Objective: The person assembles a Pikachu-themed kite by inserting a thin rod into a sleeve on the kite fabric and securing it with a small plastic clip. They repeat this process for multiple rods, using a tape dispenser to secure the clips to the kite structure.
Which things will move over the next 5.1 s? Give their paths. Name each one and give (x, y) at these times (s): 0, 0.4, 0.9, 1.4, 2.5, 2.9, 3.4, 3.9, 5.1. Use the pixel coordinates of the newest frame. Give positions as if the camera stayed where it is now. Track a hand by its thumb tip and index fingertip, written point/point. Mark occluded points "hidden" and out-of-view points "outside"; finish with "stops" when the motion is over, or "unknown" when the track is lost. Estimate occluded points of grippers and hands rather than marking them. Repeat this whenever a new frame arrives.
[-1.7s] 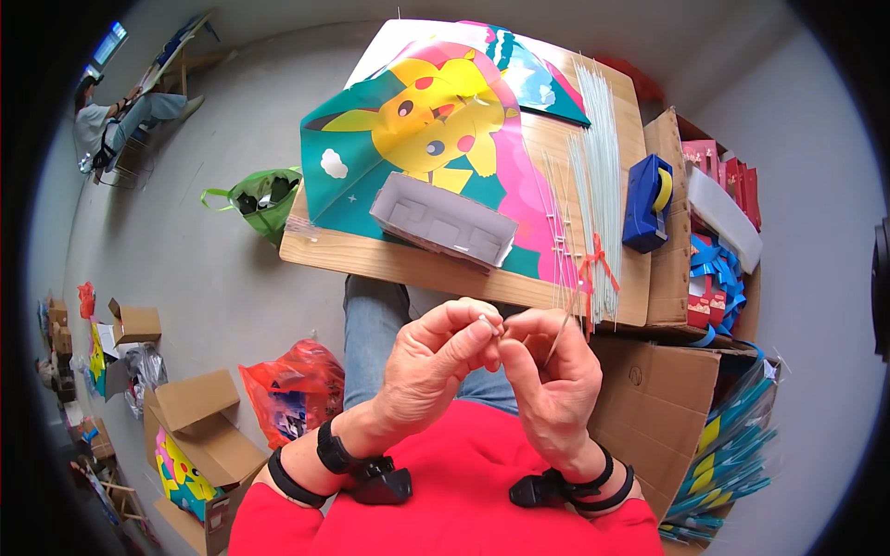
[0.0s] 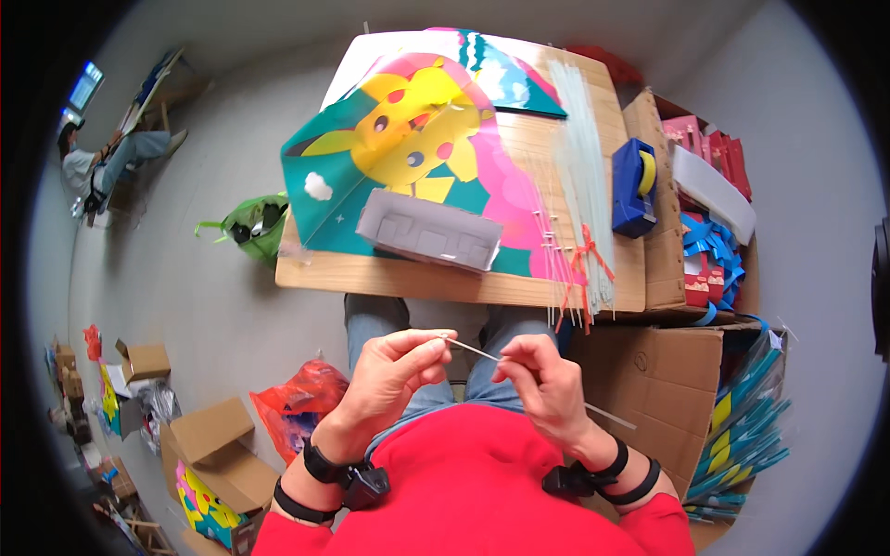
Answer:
small open cardboard box: (430, 231) (430, 231) (430, 231) (430, 231) (430, 231) (430, 231) (430, 231) (417, 237) (409, 229)
thin white rod: (535, 378) (503, 357) (538, 319) (512, 260) (537, 282) (545, 252) hidden hidden hidden
thin white rod: hidden hidden hidden hidden hidden hidden hidden (584, 227) (575, 317)
small white plastic clip: (444, 336) (458, 314) (538, 296) (540, 295) (542, 301) hidden hidden hidden hidden
left hand: (433, 341)/(448, 332) (450, 316)/(462, 312) (535, 297)/(537, 297) (541, 302)/(536, 307) (537, 309)/(534, 308) (520, 306)/(526, 287) (437, 290)/(444, 279) (460, 259)/(463, 255) (459, 247)/(466, 241)
right hand: (503, 364)/(505, 350) (499, 352)/(504, 335) (550, 345)/(551, 345) (563, 324)/(564, 323) (551, 312)/(547, 311) (565, 258)/(564, 260) (574, 267)/(580, 268) (587, 287)/(589, 290) (600, 413)/(601, 414)

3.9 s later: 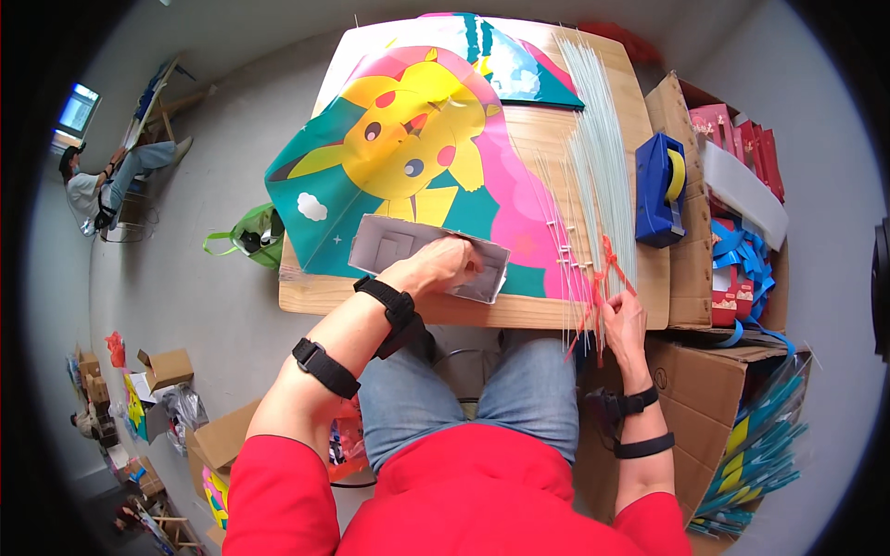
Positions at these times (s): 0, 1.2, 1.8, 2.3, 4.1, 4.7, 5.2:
thin white rod: (608, 236) (595, 331) (601, 333) (612, 324) (609, 323) stops
left hand: (471, 277)/(475, 271) (469, 263)/(478, 256) (462, 258)/(466, 251) (482, 274)/(488, 268) (469, 256)/(473, 251) stops
right hand: (609, 303)/(611, 306) (615, 433)/(616, 434) (620, 440)/(618, 432) (620, 422)/(620, 421) (622, 425)/(620, 419) (615, 428)/(613, 421) (613, 426)/(611, 419)

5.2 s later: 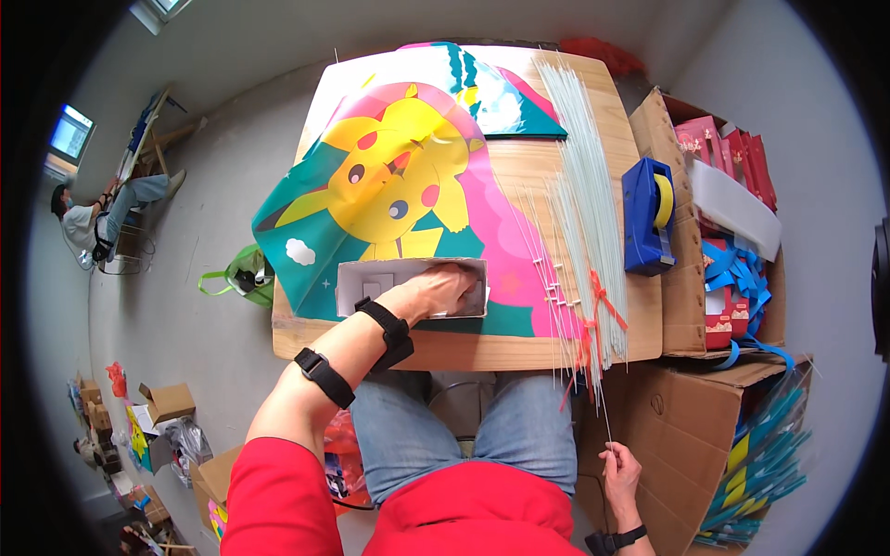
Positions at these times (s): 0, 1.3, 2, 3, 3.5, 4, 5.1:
thin white rod: (597, 354) (599, 367) (594, 391) (382, 421) (471, 501) (440, 540) (475, 550)
small white plastic clip: hidden hidden (436, 427) (450, 476) (421, 458) (356, 461) (367, 461)
left hand: (459, 298)/(464, 292) (450, 287)/(452, 281) (421, 432)/(430, 409) (442, 483)/(452, 465) (414, 467)/(432, 455) (340, 475)/(357, 445) (366, 476)/(371, 454)
right hand: (611, 453)/(609, 446) (618, 452)/(617, 445) (598, 457)/(599, 438) (459, 474)/(451, 466) (509, 467)/(501, 452) (464, 491)/(411, 496) (468, 489)/(418, 484)

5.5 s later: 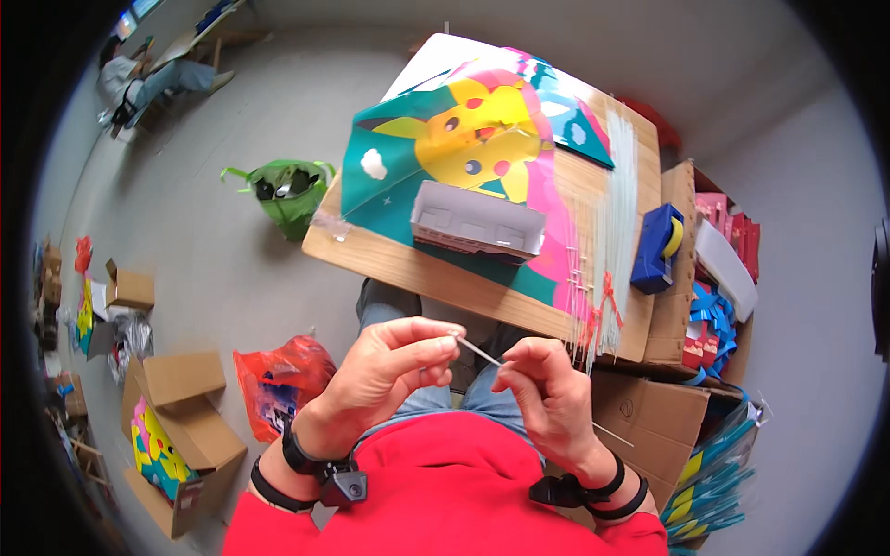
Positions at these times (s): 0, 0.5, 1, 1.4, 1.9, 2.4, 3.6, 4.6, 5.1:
thin white rod: (542, 389) (519, 344) (579, 294) (581, 284) hidden hidden hidden hidden hidden
thin white rod: hidden hidden hidden hidden (594, 297) (583, 383) (565, 267) (577, 249) (561, 346)
small white plastic clip: (458, 336) (449, 306) hidden hidden hidden hidden hidden hidden hidden
small white plastic clip: hidden hidden hidden hidden hidden hidden (481, 232) (507, 224) (507, 293)
left hand: (443, 342)/(459, 331) (454, 320)/(462, 313) (531, 308)/(531, 300) (537, 337)/(550, 325) (565, 311)/(586, 301) (567, 312)/(588, 302) (476, 237)/(481, 229) (505, 222)/(512, 218) (489, 290)/(499, 282)
right hand: (507, 372)/(508, 350) (562, 396)/(573, 385) (569, 328)/(571, 332) (596, 334)/(597, 336) (593, 343)/(591, 349) (586, 482)/(584, 480) (562, 259)/(566, 259) (569, 252)/(561, 246) (549, 350)/(551, 317)

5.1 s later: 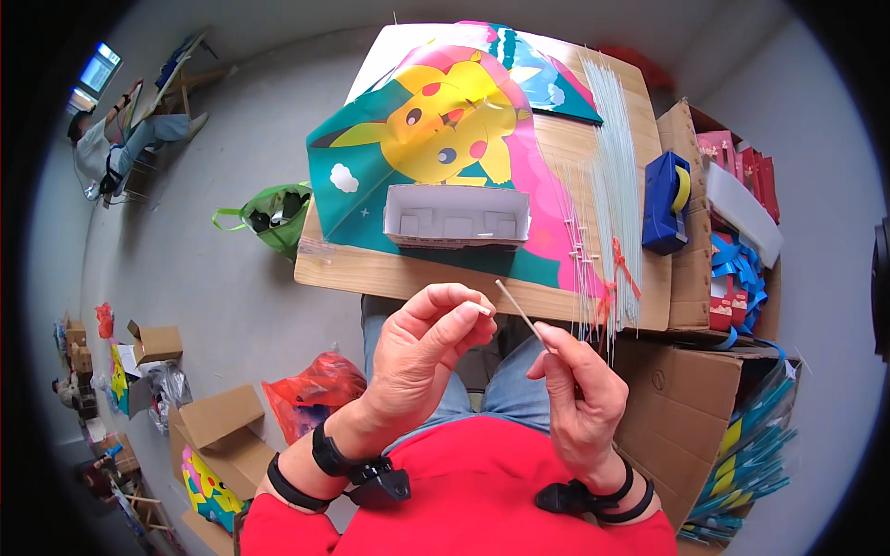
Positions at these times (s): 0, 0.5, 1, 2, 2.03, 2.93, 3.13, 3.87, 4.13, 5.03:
thin white rod: (556, 356) (554, 399) (565, 411) (560, 410) (561, 411) (554, 325) (584, 307) (583, 278) (570, 269) hidden
small white plastic clip: (483, 309) (479, 320) (473, 317) (473, 320) (477, 321) (546, 285) (591, 306) (588, 255) hidden hidden
left hand: (460, 310)/(472, 298) (459, 332)/(466, 313) (458, 328)/(463, 322) (467, 339)/(464, 329) (466, 338)/(465, 329) (547, 297)/(546, 285) (589, 307)/(588, 295) (595, 257)/(591, 264) (580, 241)/(567, 242) (573, 293)/(605, 281)
right hand: (545, 360)/(540, 326) (540, 400)/(526, 366) (534, 396)/(515, 359) (538, 394)/(523, 360) (537, 395)/(523, 359) (576, 387)/(582, 377) (581, 355)/(590, 339) (587, 290)/(591, 286) (616, 320)/(617, 322) (599, 365)/(602, 367)

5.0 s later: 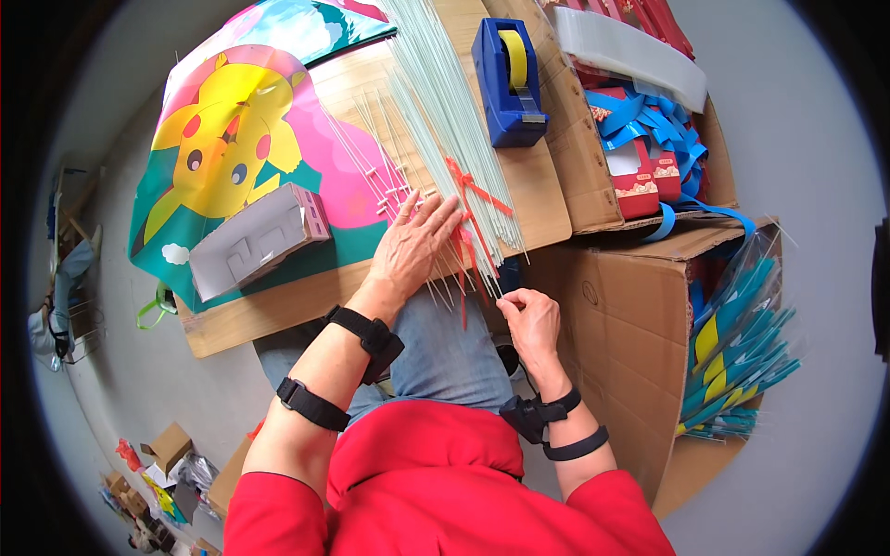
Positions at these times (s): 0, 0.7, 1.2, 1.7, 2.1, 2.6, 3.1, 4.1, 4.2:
small open cardboard box: (259, 242) (259, 242) (259, 242) (264, 253) (271, 255) (265, 252) (258, 246) (168, 331) (168, 331)
thin white rod: (463, 215) (513, 305) (379, 281) (342, 217) (342, 224) (339, 219) (335, 216) (329, 408) (328, 411)
left hand: (428, 241)/(462, 209) (446, 295)/(471, 244) (317, 333)/(324, 306) (306, 247)/(313, 245) (333, 239)/(336, 235) (335, 242)/(336, 240) (325, 243)/(321, 240) (203, 398)/(206, 362) (205, 403)/(208, 367)
right hand: (500, 305)/(508, 304) (543, 403)/(542, 401) (380, 332)/(368, 296) (321, 230)/(330, 220) (326, 230)/(331, 224) (324, 229)/(327, 223) (321, 222)/(325, 218) (377, 423)/(310, 421) (375, 428)/(309, 426)

